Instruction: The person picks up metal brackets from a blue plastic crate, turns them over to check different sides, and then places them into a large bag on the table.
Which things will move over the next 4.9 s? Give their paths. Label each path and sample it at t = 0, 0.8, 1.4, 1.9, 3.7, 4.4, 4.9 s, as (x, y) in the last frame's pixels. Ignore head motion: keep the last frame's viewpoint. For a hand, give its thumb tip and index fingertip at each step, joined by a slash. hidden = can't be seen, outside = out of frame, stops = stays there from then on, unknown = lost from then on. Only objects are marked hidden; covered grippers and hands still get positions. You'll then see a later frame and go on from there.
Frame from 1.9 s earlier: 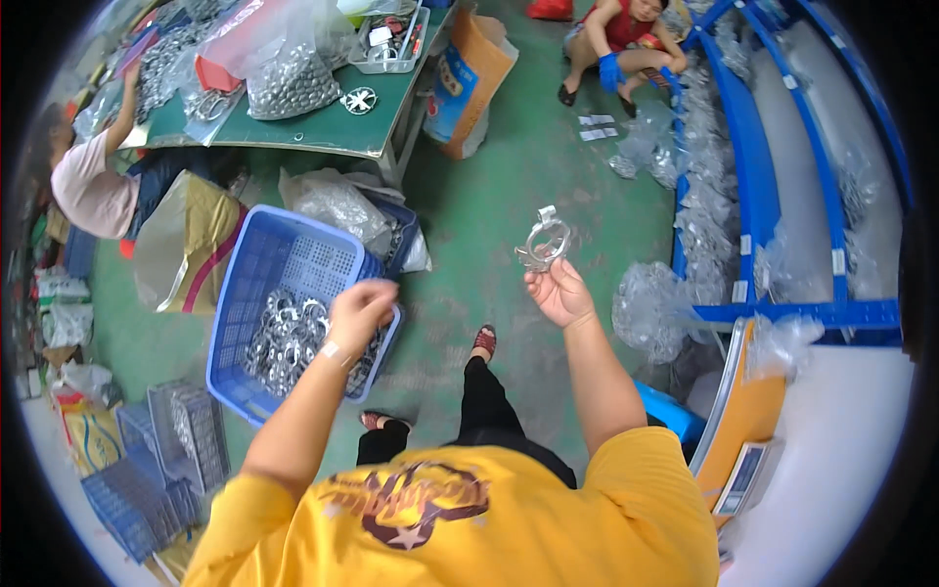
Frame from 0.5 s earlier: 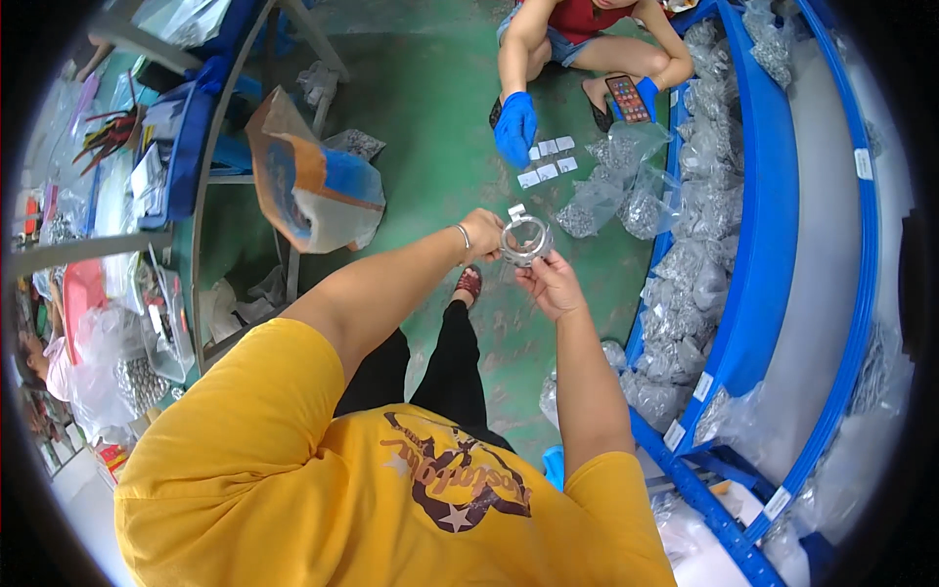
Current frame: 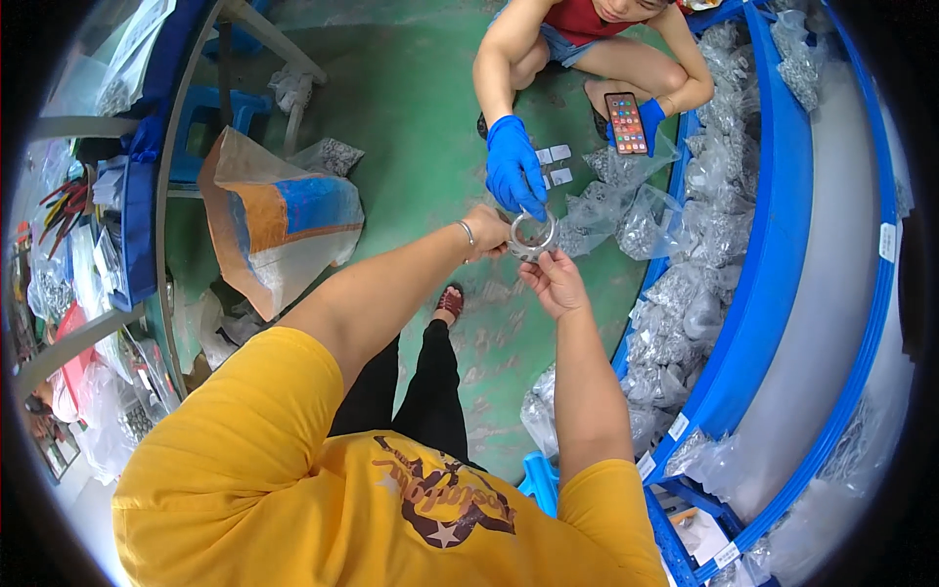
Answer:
silver metal ring bracket: (531, 235) (525, 203) (531, 198) (524, 208) (382, 283) (452, 272) (476, 303)
left hand: (521, 239)/(515, 240) (523, 213)/(517, 216) (521, 200)/(520, 209) (402, 243)/(404, 251) (215, 499)/(208, 490) (250, 453)/(248, 446) (288, 436)/(292, 434)
right hand: (543, 252)/(536, 245) (544, 217)/(533, 223) (549, 213)/(537, 218) (541, 226)/(532, 230) (419, 315)/(412, 298) (470, 312)/(461, 284) (478, 335)/(485, 293)

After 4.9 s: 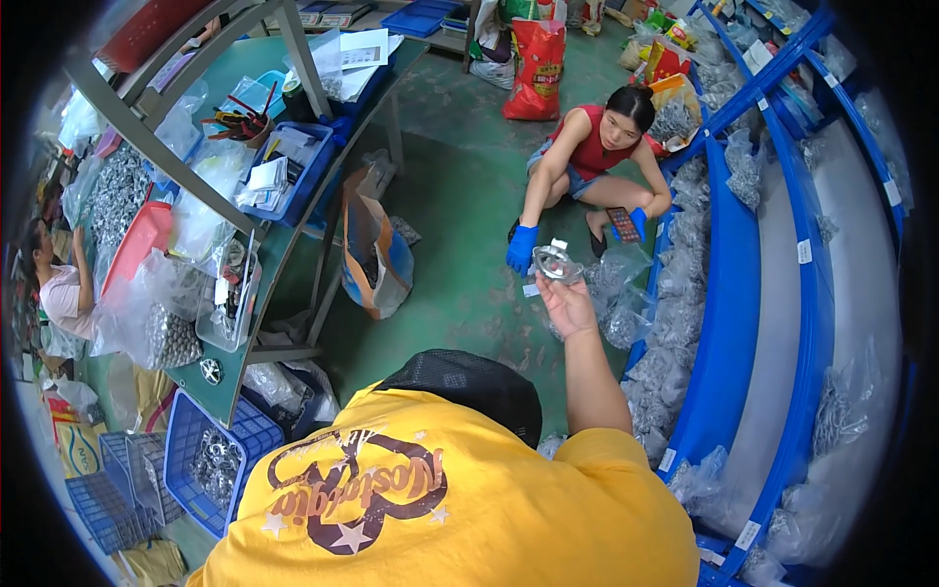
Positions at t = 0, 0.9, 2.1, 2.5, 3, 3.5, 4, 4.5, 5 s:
silver metal ring bracket: (556, 264) (558, 250) (491, 260) (413, 287) (370, 324) (297, 400) (224, 463) (187, 442) (163, 439)
left hand: (314, 431)/(316, 433) (312, 437)/(316, 439) (321, 455)/(325, 455) (400, 518)/(402, 518) (346, 527)/(350, 527) unknown
right hand: (555, 281)/(560, 261) (556, 269)/(555, 248) (507, 249)/(500, 254) (416, 288)/(416, 285) (361, 303)/(367, 315) (277, 388)/(293, 392) (228, 457)/(231, 451) (189, 448)/(192, 440) (159, 433)/(165, 434)

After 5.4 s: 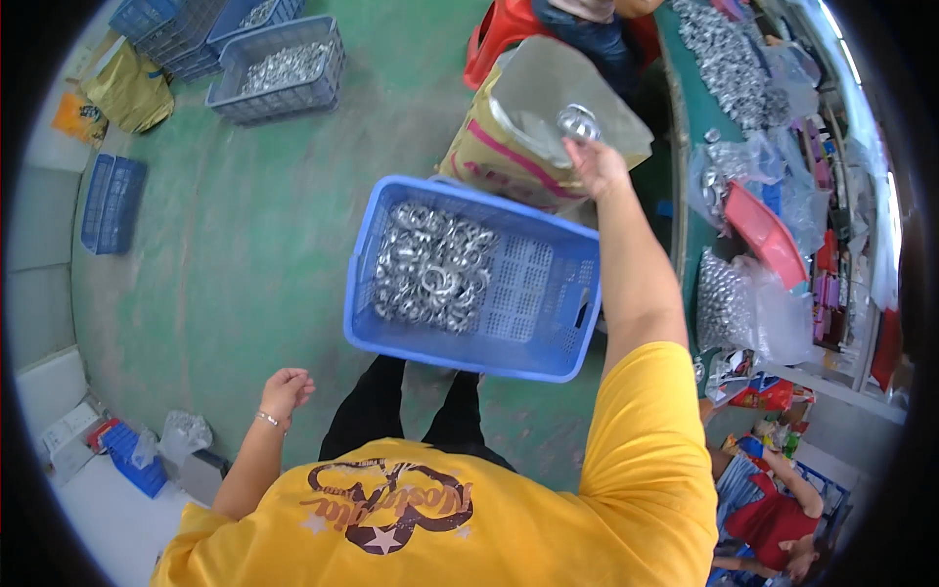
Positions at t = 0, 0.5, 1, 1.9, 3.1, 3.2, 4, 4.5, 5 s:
silver metal ring bracket: (437, 282) (434, 284) (447, 301) (528, 477) (278, 312) (256, 246) (454, 202) (520, 116) hidden
left hand: (302, 373)/(304, 373) (353, 372)/(355, 371) (392, 322)/(396, 323) (494, 465)/(515, 363) (292, 244)/(363, 222) (281, 192)/(342, 195) (424, 203)/(438, 199) (510, 121)/(517, 113) (506, 164)/(521, 169)
right hand: (582, 140)/(574, 135) (450, 284)/(455, 291) (453, 311)/(476, 276) (522, 471)/(545, 404) (394, 336)/(425, 289) (352, 297)/(395, 248) (441, 248)/(424, 244) (420, 309)/(421, 310) (445, 256)/(444, 265)

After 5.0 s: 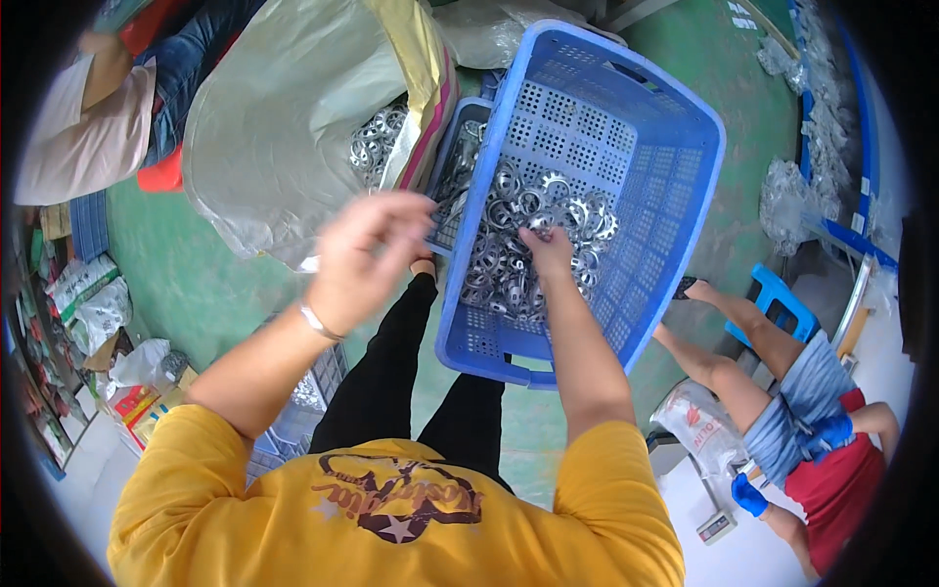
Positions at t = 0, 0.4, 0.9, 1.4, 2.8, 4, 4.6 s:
silver metal ring bracket: (540, 229) (552, 311) (632, 380) (641, 380) (661, 373) (661, 441) (649, 398)
left hand: (420, 231)/(428, 203) (545, 323)/(552, 270) (606, 407)/(633, 352) (608, 412)/(635, 329) (637, 416)/(653, 363) (610, 464)/(673, 438) (594, 411)/(662, 365)
right hand: (528, 234)/(537, 233) (610, 349)/(587, 325) (651, 394)/(653, 358) (649, 415)/(666, 375) (684, 411)/(692, 374) (693, 444)/(700, 400) (668, 424)/(686, 388)

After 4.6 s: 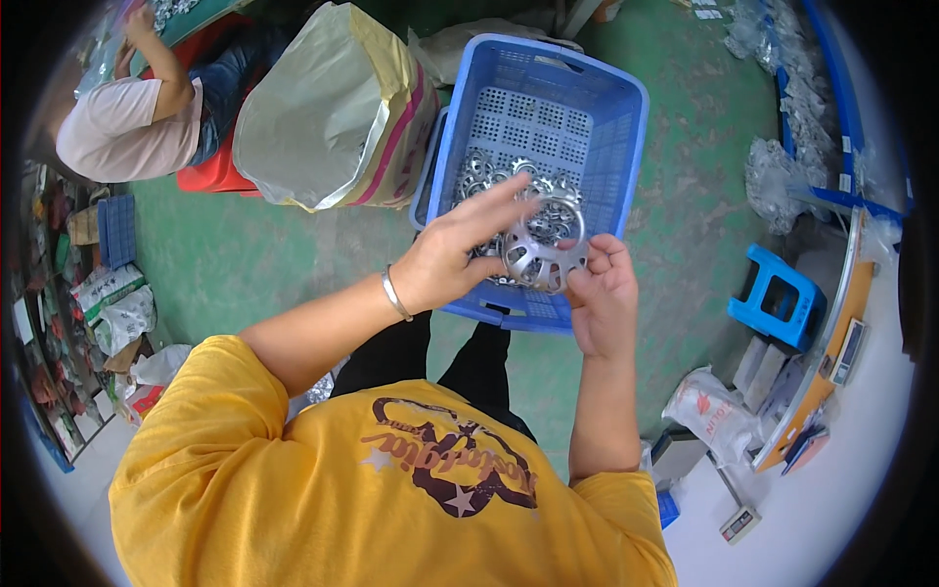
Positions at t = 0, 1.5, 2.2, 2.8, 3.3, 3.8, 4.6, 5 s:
silver metal ring bracket: hidden (531, 240) (530, 251) (524, 245) (319, 153) hidden hidden hidden
silver metal ring bracket: hidden hidden hidden hidden (555, 194) (546, 213) (540, 240) (523, 242)
left hand: (501, 260)/(531, 202) (462, 217)/(469, 202) (509, 241)/(517, 232) (496, 254)/(507, 228) (317, 167)/(306, 165) (383, 145)/(384, 137) (520, 248)/(537, 238) (496, 261)/(521, 216)
right hand: (574, 271)/(588, 246) (542, 252)/(548, 254) (555, 275)/(555, 248) (535, 264)/(550, 230) (543, 209)/(551, 197) (550, 218)/(551, 220) (558, 248)/(568, 223) (554, 242)/(542, 232)

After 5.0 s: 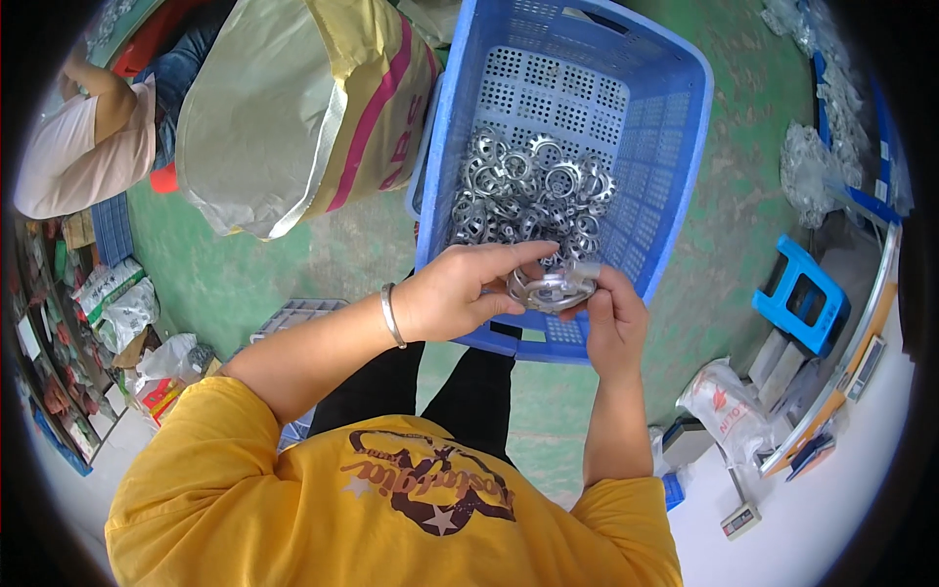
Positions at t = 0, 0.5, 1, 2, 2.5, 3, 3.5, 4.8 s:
silver metal ring bracket: (552, 285) (516, 285) (519, 278) hidden hidden hidden hidden hidden
silver metal ring bracket: hidden hidden hidden (581, 222) (551, 272) (544, 289) (548, 281) hidden
left hand: (514, 309)/(551, 247) (473, 267)/(513, 253) (460, 260)/(511, 235) (317, 125)/(315, 101) (529, 259)/(537, 252) (526, 255)/(544, 249) (524, 310)/(538, 219) (419, 178)/(422, 175)
right hand: (596, 292)/(578, 268) (544, 304)/(553, 243) (550, 288)/(560, 252) (590, 234)/(593, 236) (574, 296)/(583, 256) (568, 316)/(599, 271) (564, 310)/(575, 267) (532, 202)/(549, 182)

